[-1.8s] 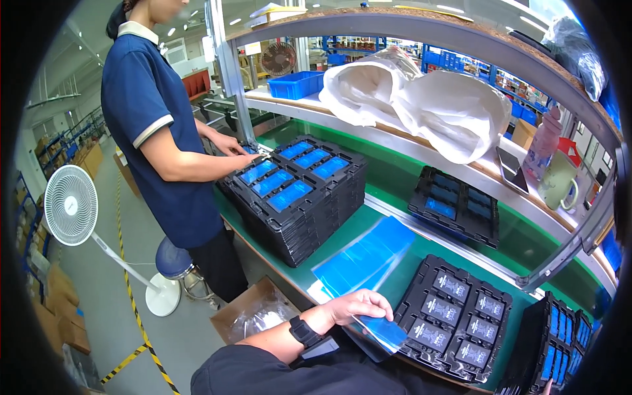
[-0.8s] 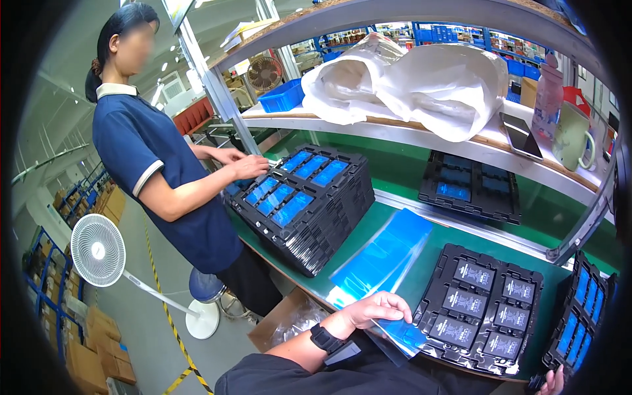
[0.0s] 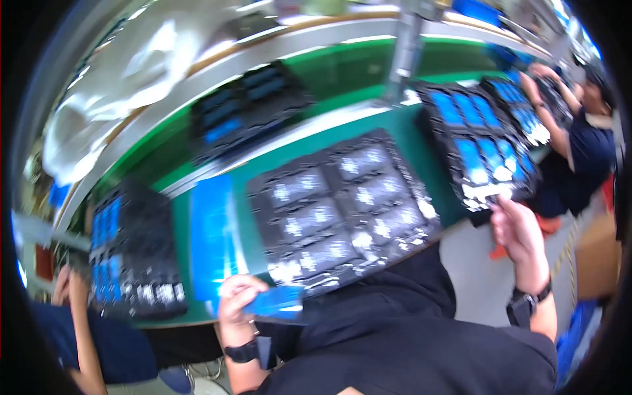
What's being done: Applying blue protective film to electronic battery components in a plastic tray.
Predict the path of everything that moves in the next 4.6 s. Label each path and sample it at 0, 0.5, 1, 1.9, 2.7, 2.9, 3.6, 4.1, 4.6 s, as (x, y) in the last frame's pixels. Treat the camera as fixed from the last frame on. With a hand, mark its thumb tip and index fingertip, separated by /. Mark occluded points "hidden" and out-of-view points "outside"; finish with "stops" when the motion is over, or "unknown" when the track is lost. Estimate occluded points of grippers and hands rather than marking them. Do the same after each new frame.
blue protective film piece: (274, 301) (273, 303) (276, 300) (288, 295) (261, 229) (266, 199) (277, 256) (282, 263) (284, 261)
stack of black battery trays: (472, 143) (484, 152) (481, 147) (474, 148) (492, 159) stops
left hand: (250, 291)/(256, 289) (249, 293)/(257, 288) (252, 291)/(259, 286) (271, 286)/(281, 279) (207, 380)/(156, 319) unknown
right hand: (504, 195)/(495, 208) (462, 214)/(478, 185) (488, 202)/(492, 179) (476, 201)/(490, 179) (272, 232)/(274, 224) (279, 211)/(283, 208) (292, 249)/(294, 243) (297, 251)/(298, 249) (298, 251)/(297, 249)

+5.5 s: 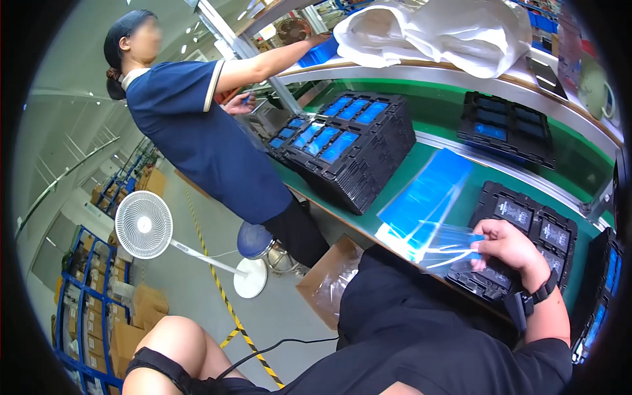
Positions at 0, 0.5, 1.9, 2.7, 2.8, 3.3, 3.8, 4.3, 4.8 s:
blue protective film piece: (454, 243) (457, 245) (455, 231) (460, 237) (461, 235) (478, 232) (494, 222) (510, 212) (519, 202)
clear plastic backing sheet: hidden hidden hidden hidden hidden (454, 259) (417, 285) (349, 288) (345, 286)
left hand: outside (192, 286)/(199, 300) (444, 241)/(440, 219) (465, 257)/(466, 246) (465, 258)/(468, 244) (455, 255)/(453, 253) (413, 256)/(409, 262) (333, 280)/(335, 285) (328, 296)/(325, 296)
right hand: (473, 246)/(473, 247) (472, 249)/(471, 249) (471, 237)/(471, 228) (466, 251)/(464, 233) (469, 246)/(466, 232) (479, 235)/(477, 225) (494, 223)/(489, 215) (510, 208)/(508, 201) (521, 200)/(518, 191)

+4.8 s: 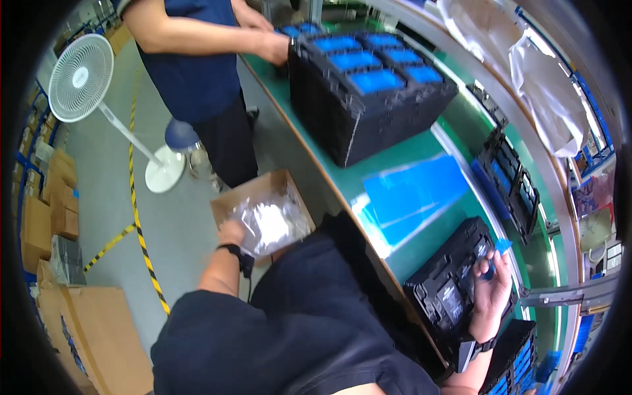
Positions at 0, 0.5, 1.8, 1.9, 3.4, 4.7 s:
blue protective film piece: (497, 255) (482, 257) (427, 266) (429, 266) (473, 249) (532, 236)
clear plastic backing sheet: (263, 223) (275, 229) hidden hidden hidden hidden
left hand: (241, 227)/(238, 226) (280, 230)/(274, 230) (423, 256)/(416, 267) (422, 256)/(416, 266) (430, 282)/(442, 239) (413, 282)/(435, 237)
right hand: (499, 255)/(499, 245) (486, 252)/(486, 244) (438, 278)/(445, 255) (438, 278)/(442, 257) (486, 264)/(489, 262) (534, 261)/(532, 254)

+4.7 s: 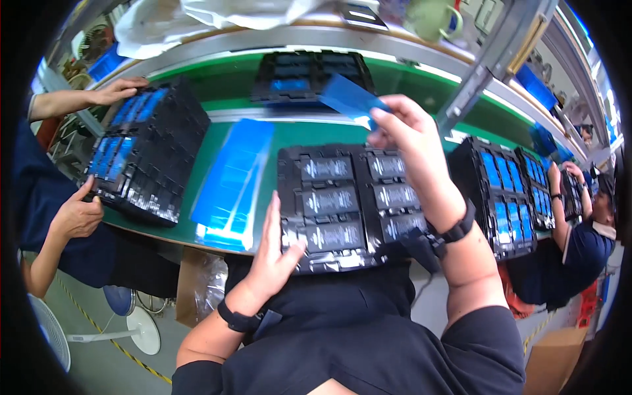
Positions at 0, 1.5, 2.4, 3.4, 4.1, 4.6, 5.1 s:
blue protective film piece: (351, 100) (338, 130) (335, 137) (337, 139) stops
left hand: (302, 242)/(278, 196) (325, 281)/(309, 206) (321, 276)/(309, 218) (322, 270)/(307, 212) unknown
right hand: (378, 114)/(374, 110) (350, 132)/(354, 129) (349, 135)/(352, 134) (347, 135)/(352, 134) (348, 135)/(354, 136) stops

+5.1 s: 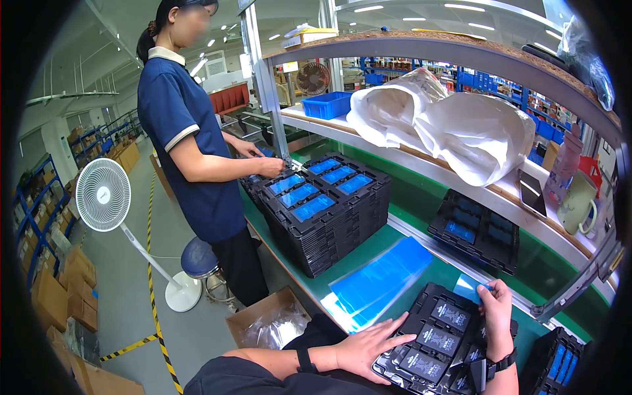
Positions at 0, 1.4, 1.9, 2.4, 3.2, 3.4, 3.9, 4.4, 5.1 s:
blue protective film piece: (470, 288) (458, 298) (452, 307) (455, 299) (449, 310) (449, 310) (448, 311) stops
right hand: (480, 287)/(483, 291) (468, 296)/(473, 298) (463, 300)/(466, 304) (464, 296)/(468, 295) (457, 303)/(458, 310) (457, 303)/(458, 310) (459, 303)/(459, 312) (455, 305)/(459, 310) (447, 329)/(451, 325)

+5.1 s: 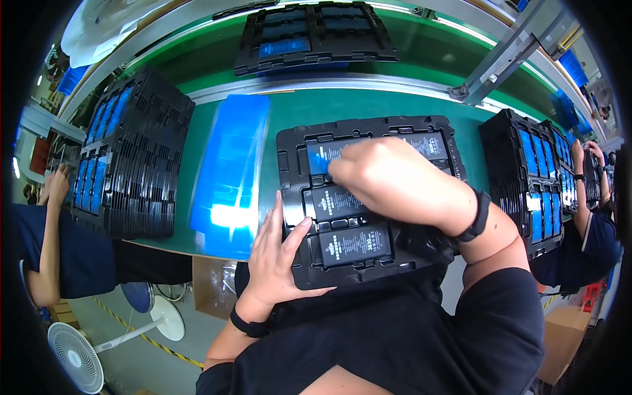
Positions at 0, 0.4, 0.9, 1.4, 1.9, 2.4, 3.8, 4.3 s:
blue protective film piece: (326, 159) (341, 122) (345, 148) (340, 153) (340, 153) (333, 155) (338, 152) (338, 152)
right hand: (351, 181)/(353, 173) (354, 121)/(365, 114) (354, 136)/(359, 141) (352, 140)/(356, 144) (352, 141)/(357, 146) (347, 149)/(355, 141) (350, 142)/(354, 143) (351, 143)/(355, 144)

